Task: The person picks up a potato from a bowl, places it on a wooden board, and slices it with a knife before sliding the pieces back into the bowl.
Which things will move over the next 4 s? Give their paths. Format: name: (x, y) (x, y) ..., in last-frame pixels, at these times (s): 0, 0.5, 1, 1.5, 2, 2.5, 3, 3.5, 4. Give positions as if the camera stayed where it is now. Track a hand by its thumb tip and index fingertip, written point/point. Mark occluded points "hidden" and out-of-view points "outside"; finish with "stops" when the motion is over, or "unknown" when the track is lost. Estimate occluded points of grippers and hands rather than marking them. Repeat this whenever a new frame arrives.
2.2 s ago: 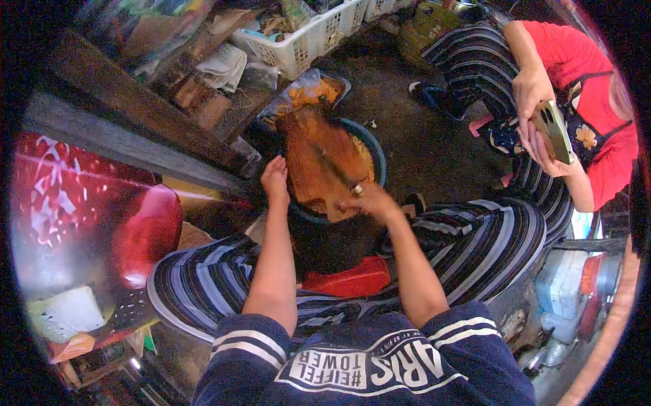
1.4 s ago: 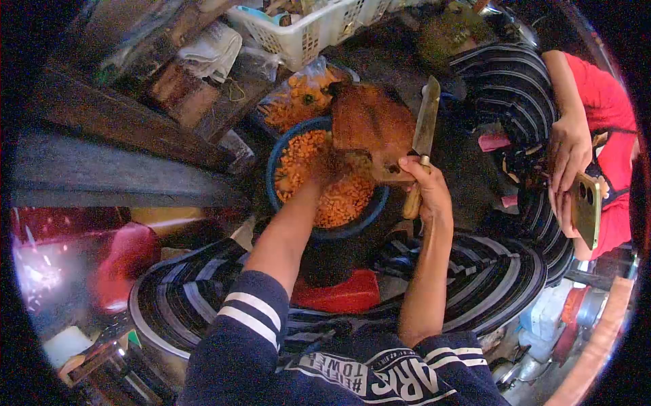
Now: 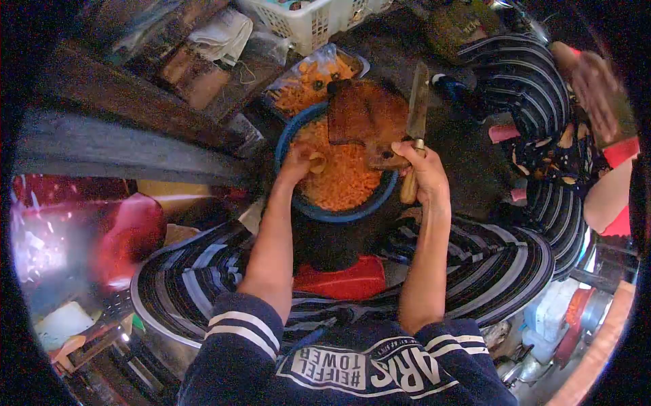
wooden cutting board: (368, 119) (362, 120) (362, 123) (365, 127) (328, 153) (336, 148) (312, 156) (304, 158) (304, 158)
kitchen knife with wooden handle: (416, 127) (406, 136) (403, 140) (400, 147) (359, 180) (386, 172) (342, 184) (337, 185) (335, 178)
peeled potato: (316, 161) (313, 162) (312, 169) (304, 151) (294, 144) (287, 158) (306, 153) (308, 160) (310, 158)
left hand: (317, 158)/(315, 145) (318, 158)/(316, 150) (316, 165)/(319, 164) (310, 150)/(313, 144) (300, 148)/(294, 135) (293, 161)/(286, 150) (302, 153)/(299, 151) (310, 158)/(301, 149) (310, 154)/(304, 147)
right hand: (398, 144)/(401, 149) (388, 152)/(392, 156) (387, 159)/(390, 161) (386, 169)/(391, 171) (352, 205)/(357, 200) (375, 190)/(378, 187) (339, 210)/(345, 204) (341, 205)/(349, 202) (339, 198)/(348, 189)

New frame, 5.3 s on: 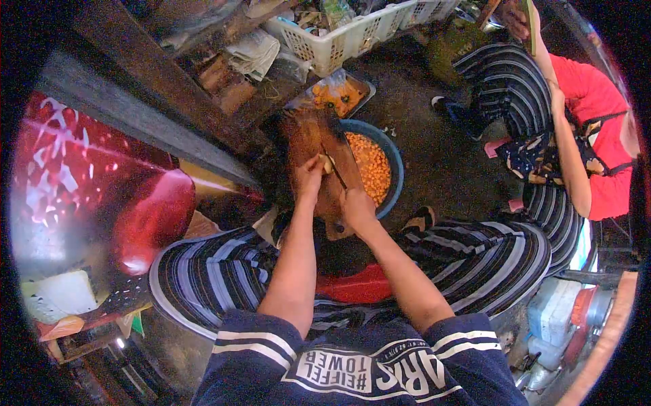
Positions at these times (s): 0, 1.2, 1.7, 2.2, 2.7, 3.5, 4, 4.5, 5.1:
kitchen knife with wooden handle: (340, 178) (339, 181) (339, 178) (341, 174) (332, 177) (328, 175) (328, 176) (335, 193) (352, 191)
left hand: (325, 160)/(323, 158) (322, 167)/(319, 157) (323, 166)/(319, 157) (323, 166)/(318, 157) (321, 166)/(317, 159) (319, 167)/(317, 160) (321, 168)/(317, 160) (325, 163)/(323, 158) (313, 171)/(305, 161)
right hand: (341, 189)/(348, 199) (341, 191)/(342, 163) (339, 185)/(343, 161) (339, 184)/(345, 170) (335, 191)/(341, 200) (334, 196)/(336, 194) (334, 197)/(335, 196) (344, 213)/(346, 212) (361, 209)/(369, 217)

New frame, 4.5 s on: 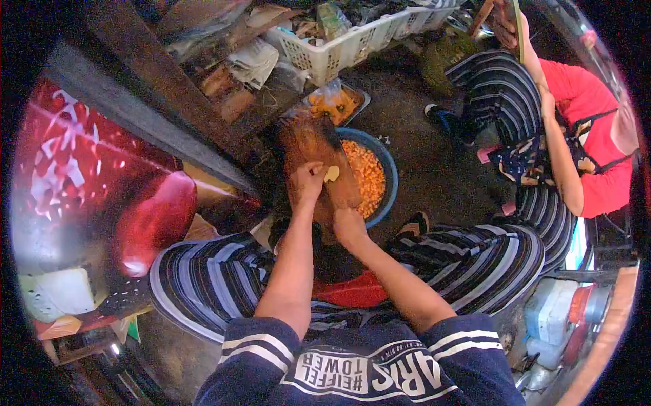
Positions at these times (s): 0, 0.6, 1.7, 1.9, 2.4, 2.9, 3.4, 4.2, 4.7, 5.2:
kitchen knife with wooden handle: (332, 199) (347, 196) (356, 186) (358, 184) (354, 184) (353, 188) (348, 194) stops
peeled potato: (323, 173) (311, 175) (308, 176) (308, 176) (311, 178) (313, 179) (317, 180) (320, 183) stops
left hand: (322, 169)/(320, 164) (309, 178)/(301, 168) (327, 183)/(317, 164) (340, 180)/(334, 165) (304, 169)/(301, 165) (313, 188)/(312, 168) (321, 188)/(313, 170) (323, 188)/(320, 173) stops
right hand: (340, 218)/(342, 217) (357, 213)/(365, 221) (362, 203)/(369, 202) (364, 202)/(371, 200) (360, 201)/(367, 197) (358, 205)/(365, 200) (353, 210)/(358, 199) (355, 212)/(360, 202) (355, 212)/(360, 202) (353, 215)/(357, 209)

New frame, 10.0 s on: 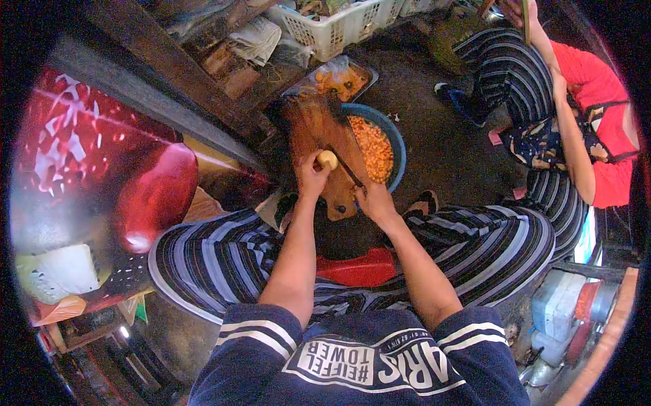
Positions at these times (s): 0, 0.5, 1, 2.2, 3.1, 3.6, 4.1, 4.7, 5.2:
kitchen knife with wooden handle: (353, 175) (353, 172) (353, 172) (353, 174) (352, 176) (347, 181) (343, 179) (342, 183) (343, 187)
left hand: (328, 164)/(322, 151) (321, 161)/(319, 147) (331, 166)/(327, 148) (333, 171)/(323, 147) (335, 168)/(324, 149) (332, 169)/(326, 149) (326, 168)/(324, 155) (327, 169)/(326, 157) (330, 170)/(332, 160)
right hand: (357, 191)/(363, 187) (362, 188)/(366, 180) (361, 189)/(365, 180) (360, 188)/(363, 184) (361, 192)/(362, 181) (354, 202)/(358, 194) (351, 197)/(357, 200) (349, 206)/(353, 206) (353, 210)/(355, 208)

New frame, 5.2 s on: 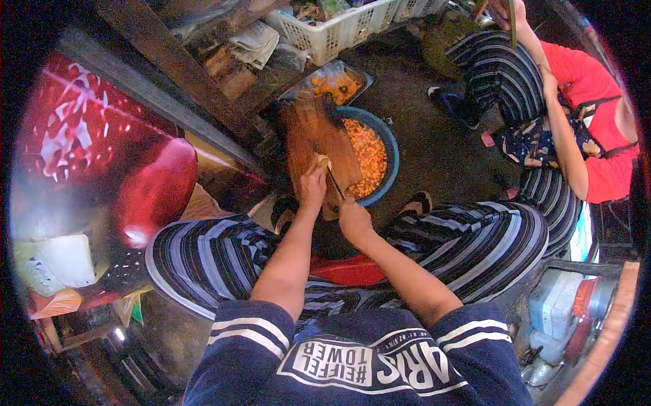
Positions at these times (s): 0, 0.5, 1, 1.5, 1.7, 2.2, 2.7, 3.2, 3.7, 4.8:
kitchen knife with wooden handle: (338, 187) (336, 177) (333, 180) (333, 186) (336, 182) (328, 177) (329, 189) (334, 186) (357, 167) (345, 166)
left hand: (325, 171)/(326, 160) (319, 170)/(317, 159) (318, 171)/(318, 159) (319, 171)/(321, 161) (317, 171)/(315, 161) (319, 171)/(313, 163) (316, 171)/(312, 162) (320, 170)/(315, 159) (335, 167)/(317, 146) (327, 163)/(325, 149)
right hand: (348, 209)/(349, 207) (347, 203)/(349, 205) (344, 204)/(345, 205) (343, 212)/(345, 215) (349, 209)/(350, 212) (342, 204)/(343, 206) (340, 214)/(340, 214) (350, 208)/(353, 212) (367, 186)/(370, 193) (354, 186)/(361, 189)

